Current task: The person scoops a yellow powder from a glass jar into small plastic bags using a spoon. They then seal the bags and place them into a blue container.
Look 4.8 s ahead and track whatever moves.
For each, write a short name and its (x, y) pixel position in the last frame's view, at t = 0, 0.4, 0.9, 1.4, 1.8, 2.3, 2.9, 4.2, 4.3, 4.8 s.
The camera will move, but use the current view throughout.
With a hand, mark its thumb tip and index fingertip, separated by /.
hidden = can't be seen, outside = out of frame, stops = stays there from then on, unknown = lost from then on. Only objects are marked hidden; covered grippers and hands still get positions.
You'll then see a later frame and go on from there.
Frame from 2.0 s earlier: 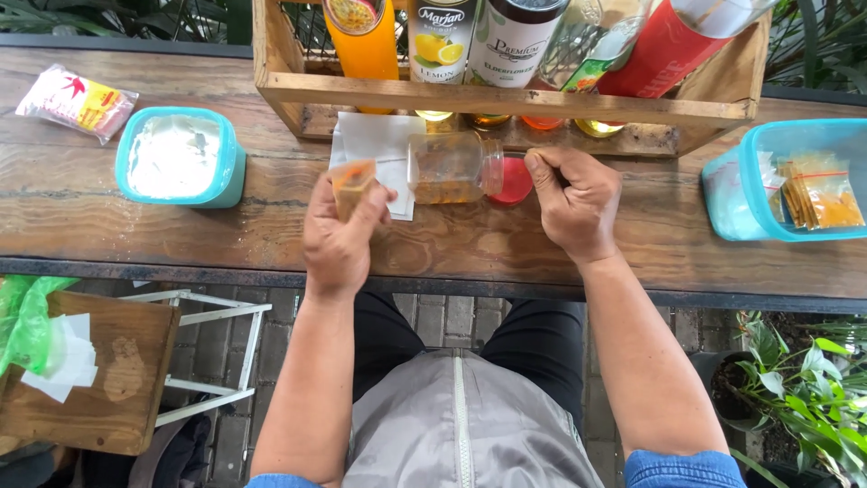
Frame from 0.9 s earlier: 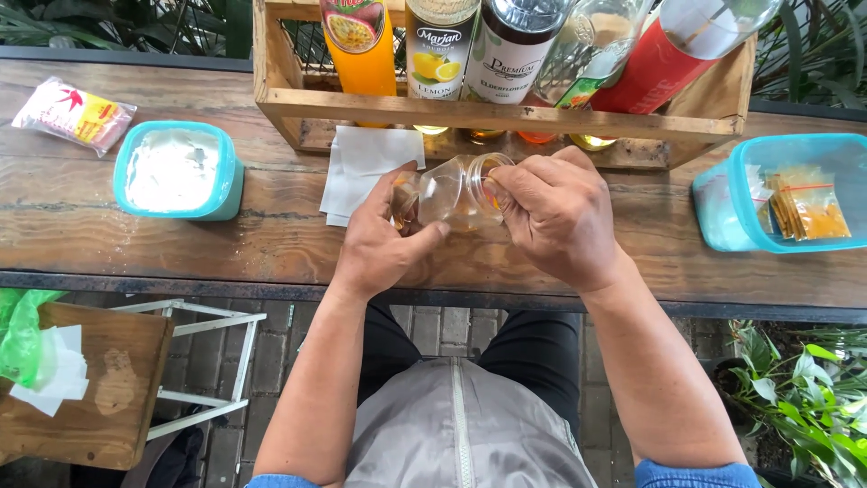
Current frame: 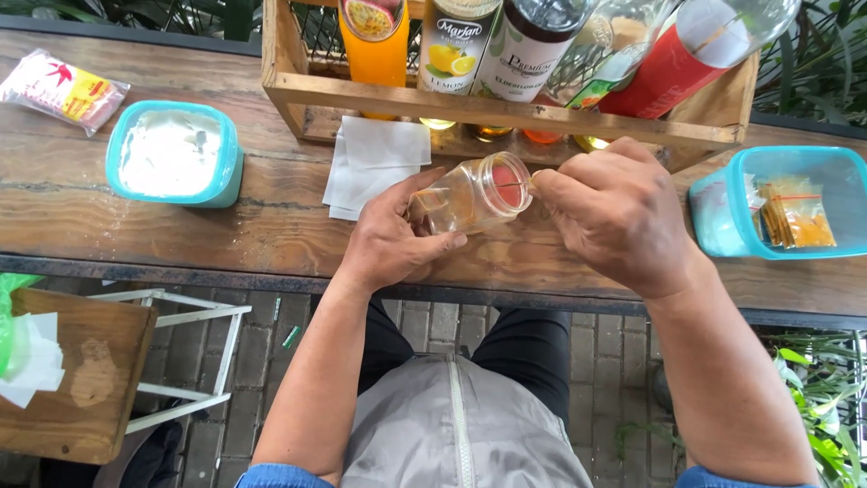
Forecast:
clear glass jar: (471, 197) (470, 195) (469, 199) (478, 202) (480, 204) (482, 199) (469, 182) (471, 171) stops
small metal spoon: (512, 184) (506, 183) hidden hidden hidden (512, 206) (522, 177) (548, 166) (550, 166) (582, 170)
small zip bag of yellow powder: (421, 217) (423, 216) (423, 216) (433, 217) (435, 217) (439, 212) (438, 189) (435, 169) (428, 175) (433, 217)
left hand: (460, 240)/(443, 169) (461, 239)/(440, 171) (460, 238)/(447, 169) (463, 241)/(456, 167) (462, 243)/(459, 168) (461, 238)/(460, 167) (445, 218)/(444, 151) (423, 156)/(454, 172) (408, 163)/(447, 160) (415, 201)/(453, 170)
right hand: (539, 178)/(542, 193) (532, 176)/(530, 190) (520, 183)/(519, 189) (526, 188)/(524, 195) (533, 199)/(533, 205) (529, 202)/(531, 206) (556, 162)/(553, 172) (594, 157)/(595, 167) (599, 158)/(599, 168) (636, 162)/(636, 169)

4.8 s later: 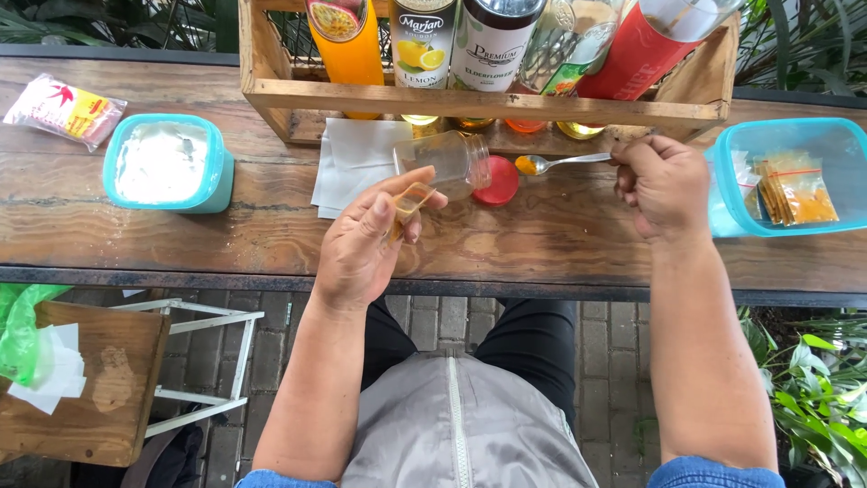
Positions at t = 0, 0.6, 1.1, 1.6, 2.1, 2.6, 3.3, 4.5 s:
small metal spoon: (566, 160) (574, 168) (531, 192) (508, 201) (485, 216) (488, 210) (558, 166) (477, 170)
small zip bag of yellow powder: (408, 211) (444, 229) (451, 232) (456, 231) (443, 229) (441, 227) (428, 212) (395, 219)
left hand: (387, 196)/(426, 165) (477, 247)/(443, 183) (487, 247)/(452, 190) (490, 244)/(453, 185) (483, 240)/(439, 180) (479, 234)/(435, 177) (456, 229)/(420, 173) (369, 203)/(396, 192)
right hand: (620, 148)/(620, 155) (633, 144)/(638, 161) (585, 159)/(595, 177) (560, 168)/(554, 181) (524, 220)/(524, 226) (534, 213)/(535, 217) (623, 162)/(618, 170) (519, 152)/(513, 155)

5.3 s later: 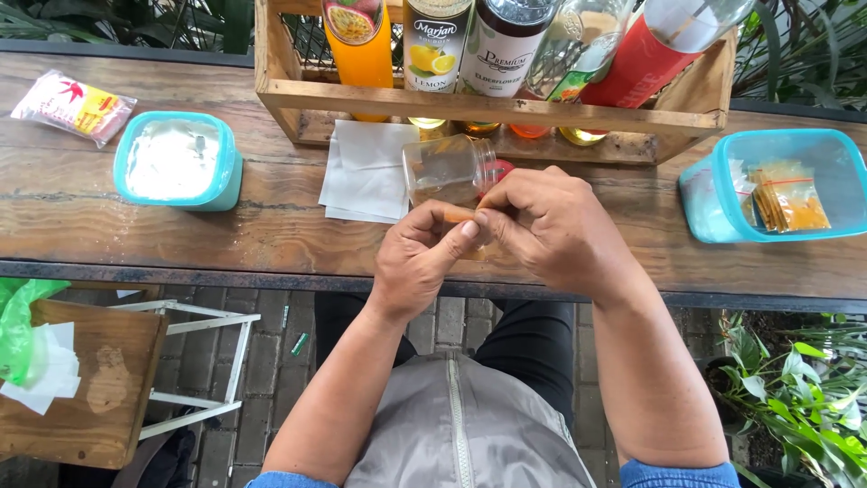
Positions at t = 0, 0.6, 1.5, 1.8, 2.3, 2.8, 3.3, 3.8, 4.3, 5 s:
small zip bag of yellow powder: (465, 225) (474, 224) (477, 226) (483, 222) (486, 222) (481, 212) (488, 209) (490, 210) (490, 212) (496, 222)
left hand: (476, 225)/(477, 218) (484, 215)/(485, 214) (477, 209)/(482, 210) (499, 241)/(489, 207) (477, 238)/(484, 218) (481, 240)/(481, 216) (481, 238)/(483, 221) (486, 245)/(480, 221) (487, 239)/(479, 218) (482, 237)/(476, 220)
right hand: (477, 212)/(479, 221) (481, 210)/(483, 214) (489, 213)/(492, 212) (502, 208)/(503, 206) (505, 204)/(504, 201) (481, 230)/(488, 217) (484, 234)/(486, 233) (485, 239)/(489, 238) (491, 231)/(490, 232) (503, 221)/(500, 213)

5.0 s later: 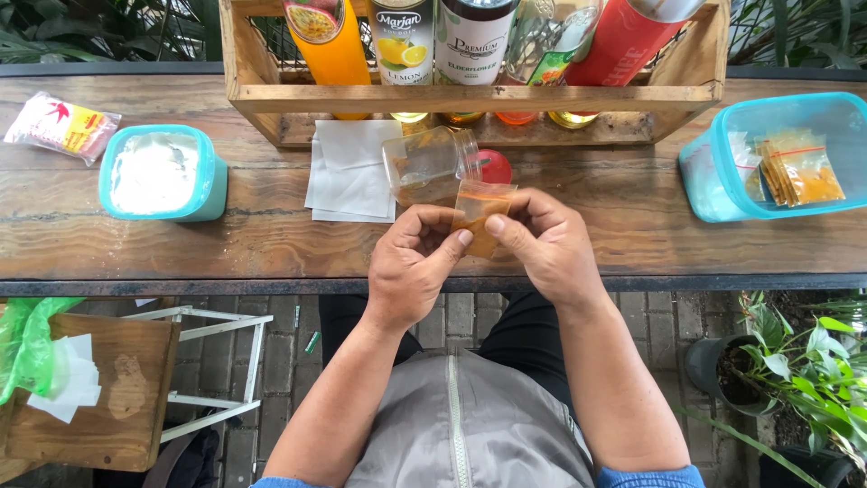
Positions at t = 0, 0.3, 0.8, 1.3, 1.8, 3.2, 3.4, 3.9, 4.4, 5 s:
small zip bag of yellow powder: (481, 217) (494, 222) (540, 211) outside (853, 175) (818, 165) hidden hidden hidden (814, 159)
left hand: (468, 233)/(462, 216) (477, 238)/(470, 219) (493, 253)/(484, 220) (495, 272)/(498, 249) (494, 276)/(500, 252) (491, 278)/(497, 252) (499, 286)/(499, 280) (496, 302)/(481, 309) (495, 299)/(481, 308) (494, 293)/(482, 302)
right hand: (487, 215)/(485, 208) (495, 203)/(492, 200) (530, 196)/(524, 193) outside (858, 155)/(833, 163) (797, 181)/(813, 171) (783, 179)/(807, 162) (780, 171)/(766, 158) (754, 163)/(742, 149) (804, 127)/(810, 135)

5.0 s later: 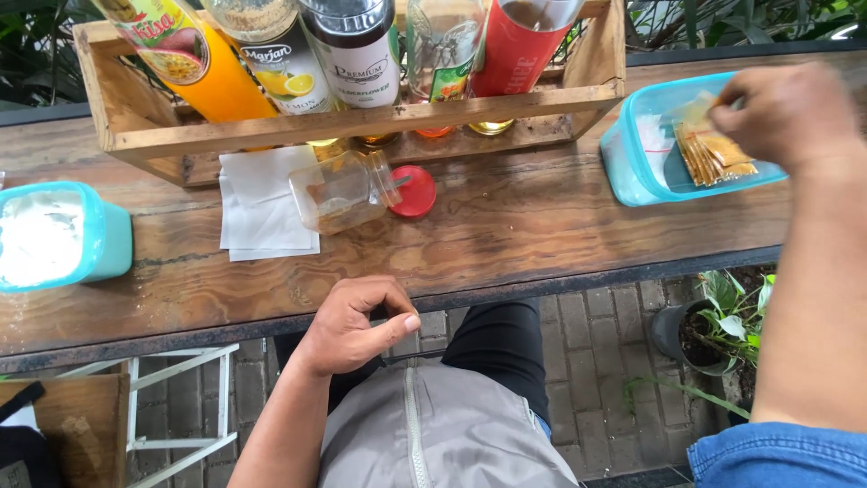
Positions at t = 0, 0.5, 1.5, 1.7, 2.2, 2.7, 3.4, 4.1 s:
small yellow-stained zip bag: (700, 111) (534, 228) (401, 287) (386, 287) (376, 277) (370, 277) (364, 290) (364, 282)
left hand: (418, 317)/(409, 327) (459, 292)/(449, 251) (401, 315)/(394, 306) (395, 299)/(395, 285) (381, 276)/(380, 274) (386, 278)/(368, 281) (390, 284)/(361, 278) (384, 297)/(374, 259)
right hand: (714, 106)/(722, 113) (565, 229)/(557, 234) (421, 262)/(419, 259) (402, 274)/(402, 274) (390, 280)/(385, 264) (392, 280)/(391, 263) (373, 299)/(367, 288) (377, 284)/(375, 285)

